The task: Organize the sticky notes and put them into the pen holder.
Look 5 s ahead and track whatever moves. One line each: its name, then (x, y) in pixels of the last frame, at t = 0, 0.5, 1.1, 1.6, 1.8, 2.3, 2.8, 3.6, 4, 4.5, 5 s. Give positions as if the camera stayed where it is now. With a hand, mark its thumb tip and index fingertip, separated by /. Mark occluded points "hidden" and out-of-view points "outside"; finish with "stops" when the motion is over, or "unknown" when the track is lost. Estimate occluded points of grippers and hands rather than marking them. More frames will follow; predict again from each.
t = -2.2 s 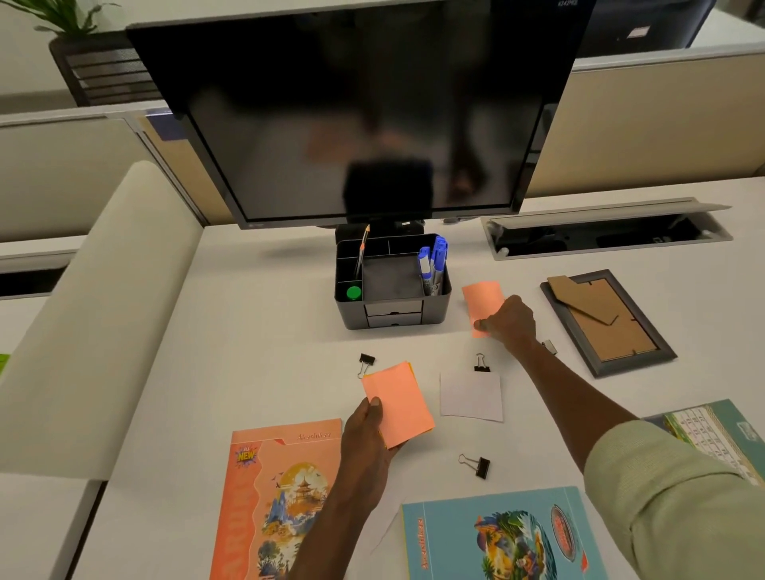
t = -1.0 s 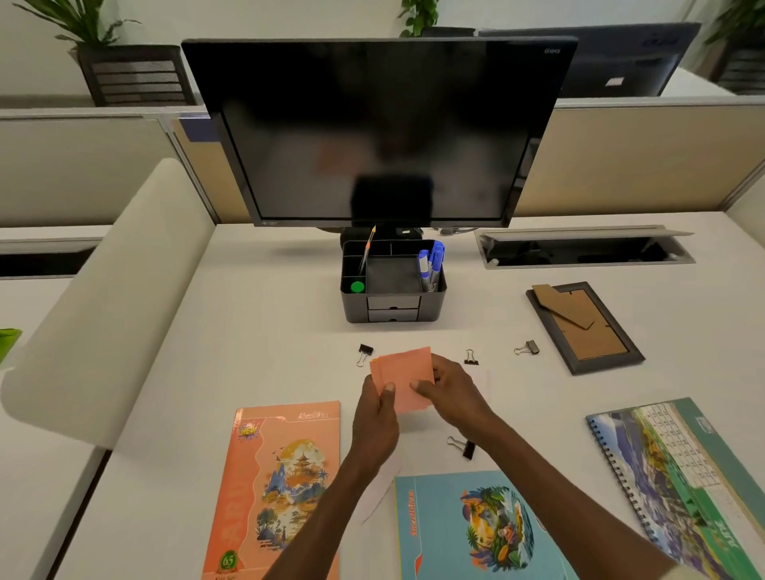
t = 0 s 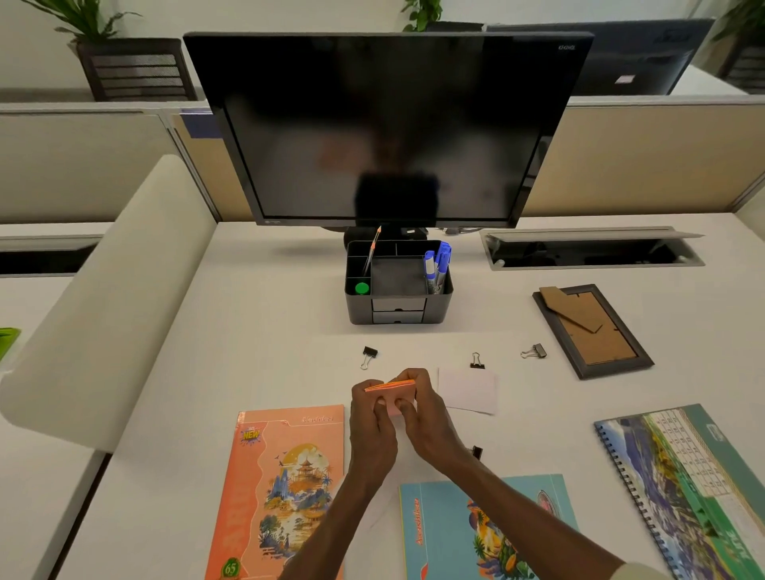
stack of orange sticky notes: (391, 391) (382, 403) (400, 323) (405, 205) (395, 214) (375, 232) (371, 248) stops
left hand: (380, 396)/(379, 384) (384, 409)/(387, 401) (329, 384)/(316, 364) (327, 387)/(306, 367) (326, 386)/(307, 367) (324, 387)/(309, 369) (324, 387)/(308, 367) (324, 388)/(308, 368) (331, 385)/(311, 369) (378, 450)/(350, 420) (386, 479)/(358, 440)
right hand: (399, 393)/(397, 382) (393, 418)/(387, 387) (426, 315)/(413, 308) (428, 184)/(420, 179) (409, 195)/(406, 189) (387, 215)/(385, 210) (380, 244)/(380, 238) (426, 219)/(421, 216) (446, 366)/(443, 338) (457, 400)/(450, 355) (472, 387)/(451, 362)

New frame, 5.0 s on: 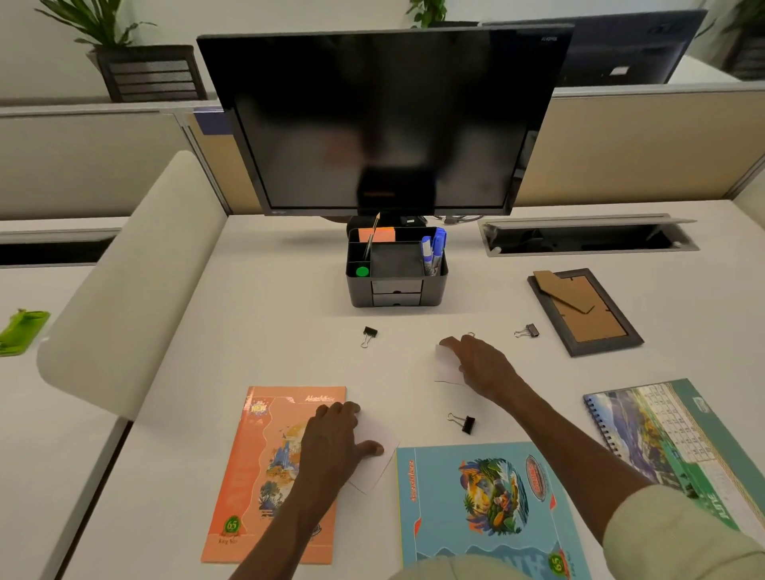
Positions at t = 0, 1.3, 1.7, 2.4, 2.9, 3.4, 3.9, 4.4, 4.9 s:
white sticky note: (452, 366) (429, 375) (411, 346) (410, 364) (405, 368) (401, 363) (409, 326) (426, 212) (419, 187)
white sticky note: (371, 462) (405, 405) (402, 372) hidden hidden hidden hidden hidden hidden
left hand: (384, 445)/(358, 411) (404, 364)/(414, 366) (384, 351)/(391, 341) (392, 364)/(399, 351) (400, 370)/(403, 363) (396, 365)/(394, 361) (368, 368)/(339, 351) (358, 372)/(322, 357) (358, 372)/(322, 357)
right hand: (466, 362)/(446, 340) (416, 365)/(401, 331) (408, 348)/(418, 331) (418, 366)/(417, 354) (414, 373)/(407, 347) (419, 375)/(406, 348) (435, 325)/(427, 312) (457, 204)/(455, 197) (446, 175)/(440, 175)

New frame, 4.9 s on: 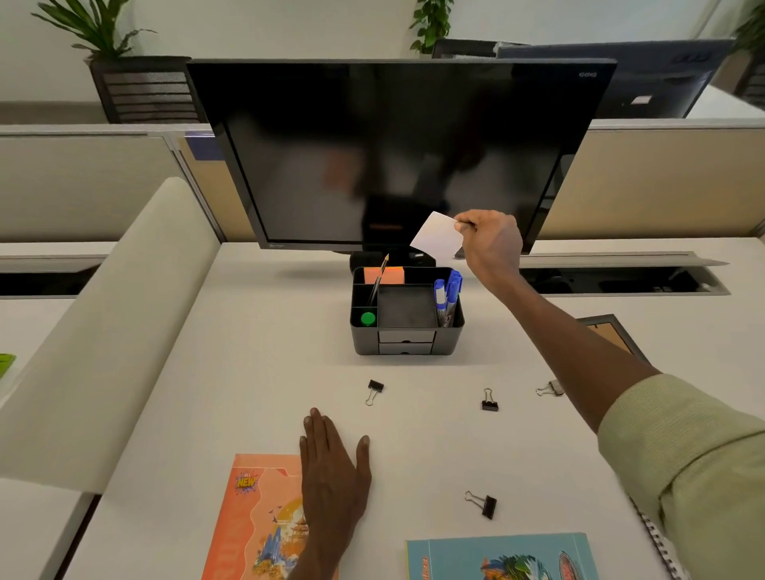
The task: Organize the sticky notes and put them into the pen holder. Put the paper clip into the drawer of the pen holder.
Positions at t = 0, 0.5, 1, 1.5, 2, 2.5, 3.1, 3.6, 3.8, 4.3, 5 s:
white sticky note: (438, 237) (427, 258) (421, 276) stops
black binder clip: (490, 403) (490, 403) (490, 403) (490, 403) (490, 403) (490, 403) (490, 403) (490, 403) (490, 403) (489, 402) (442, 349)
small translucent gray drawer: (406, 336) (406, 336) (406, 336) (406, 336) (406, 336) (406, 336) (406, 342) (403, 355) stops
right hand: (466, 218)/(458, 217) (445, 236)/(440, 236) (431, 271)/(439, 267) (431, 260)/(433, 257) (416, 305)/(407, 312) (402, 352)/(396, 350) (427, 354)/(398, 349) (409, 384)/(395, 388) (422, 402)/(417, 404) (478, 408)/(489, 398) (438, 359)/(442, 355)

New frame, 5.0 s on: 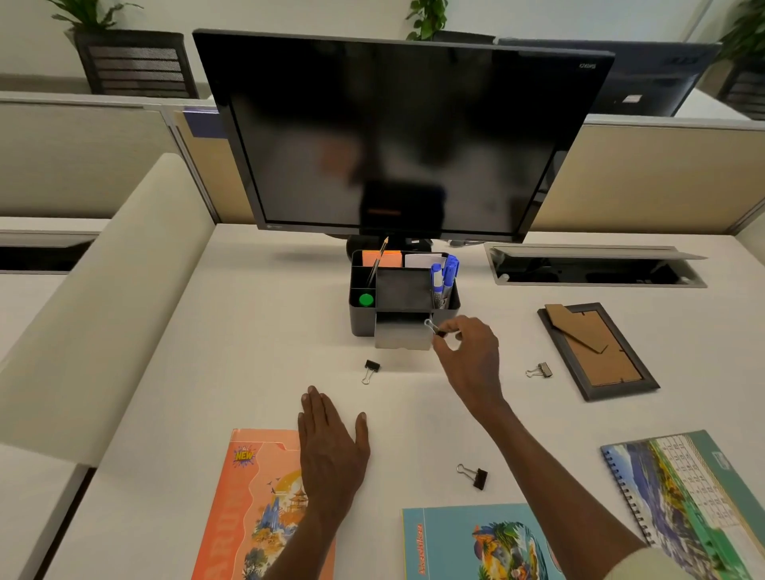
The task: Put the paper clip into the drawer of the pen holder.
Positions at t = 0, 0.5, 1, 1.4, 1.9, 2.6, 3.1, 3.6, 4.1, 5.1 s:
black binder clip: (439, 329) (420, 334) stops
black binder clip: (372, 368) (372, 368) (372, 368) (370, 372) (369, 376) (390, 331) stops
black binder clip: (541, 371) (541, 371) (541, 371) (541, 371) (541, 371) (541, 371) (541, 371) (522, 371) (504, 371) (408, 325)
right hand: (436, 338)/(439, 333) (411, 324)/(416, 330) (385, 377)/(374, 368) (384, 390)/(370, 373) (376, 380)/(373, 377) (404, 320)/(405, 318) (480, 337)/(478, 327) (546, 379)/(539, 377) (510, 381)/(508, 369) (428, 309)/(426, 322)

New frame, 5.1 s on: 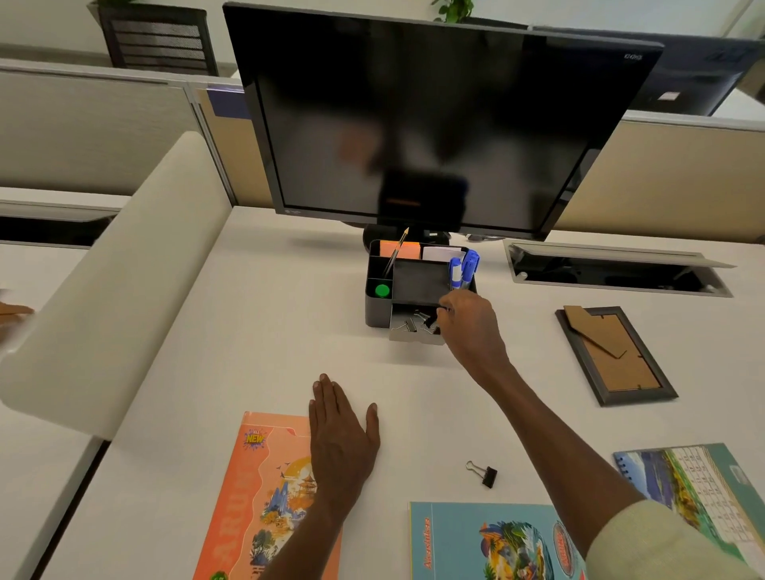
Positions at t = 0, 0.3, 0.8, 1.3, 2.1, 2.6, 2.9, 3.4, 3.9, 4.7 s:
black binder clip: (485, 476) (485, 476) (485, 476) (481, 462) (429, 317) (421, 320) (421, 320) (421, 320) hidden hidden
small translucent gray drawer: (416, 328) (416, 328) (416, 328) (416, 328) (416, 328) (416, 328) (416, 328) (419, 322) (419, 312) (419, 310)
right hand: (446, 304)/(444, 316) (464, 335)/(460, 340) (469, 456)/(480, 438) (490, 476)/(487, 457) (435, 320)/(432, 317) (442, 307)/(432, 316) (435, 343)/(424, 345) (429, 356)/(427, 341) (421, 344)/(424, 311) (423, 354)/(422, 327)

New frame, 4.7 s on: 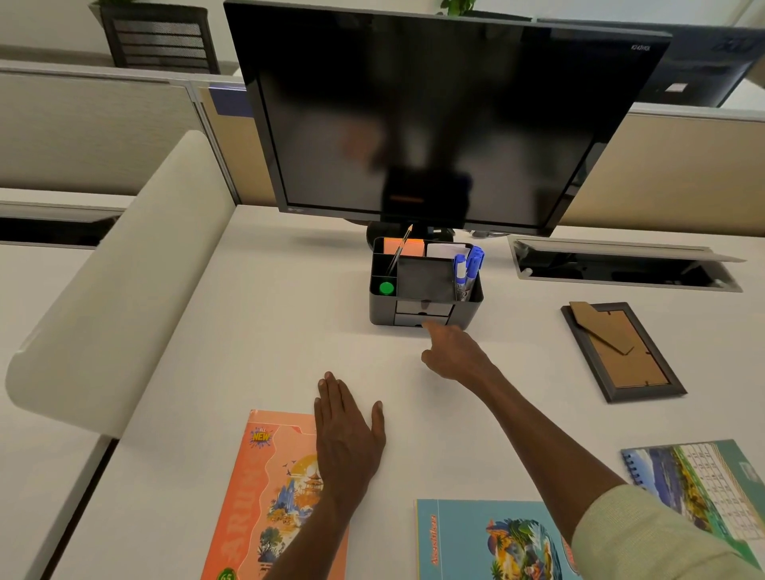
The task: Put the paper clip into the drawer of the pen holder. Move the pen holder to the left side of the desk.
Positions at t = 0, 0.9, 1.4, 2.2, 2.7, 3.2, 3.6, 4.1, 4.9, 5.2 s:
stack of orange sticky notes: (404, 246) (404, 246) (404, 246) (404, 246) (404, 247) (313, 261) (220, 261) (187, 266) (174, 255) (176, 256)
white sticky note: (446, 250) (446, 250) (446, 250) (446, 250) (445, 250) (356, 246) (257, 234) (213, 230) (193, 221) (192, 220)
black pen holder: (426, 283) (426, 283) (426, 283) (425, 284) (425, 284) (347, 291) (266, 275) (231, 260) (217, 248) (217, 249)
small translucent gray drawer: (424, 309) (424, 309) (424, 309) (424, 309) (424, 307) (361, 311) (287, 294) (266, 263) (253, 241) (254, 242)
left hand: (375, 406)/(336, 382) (375, 405)/(337, 383) (371, 393)/(338, 374) (370, 279)/(373, 301) (370, 291)/(366, 306) (297, 318)/(298, 339) (236, 316)/(254, 331) (225, 302)/(238, 311) (228, 277)/(224, 290) (224, 282)/(230, 299)
right hand: (428, 351)/(427, 325) (458, 405)/(452, 380) (478, 383)/(477, 386) (479, 290)/(473, 312) (477, 299)/(474, 311) (412, 282)/(414, 299) (306, 279)/(305, 268) (260, 300)/(266, 268) (255, 297)/(247, 263) (267, 301)/(260, 274)

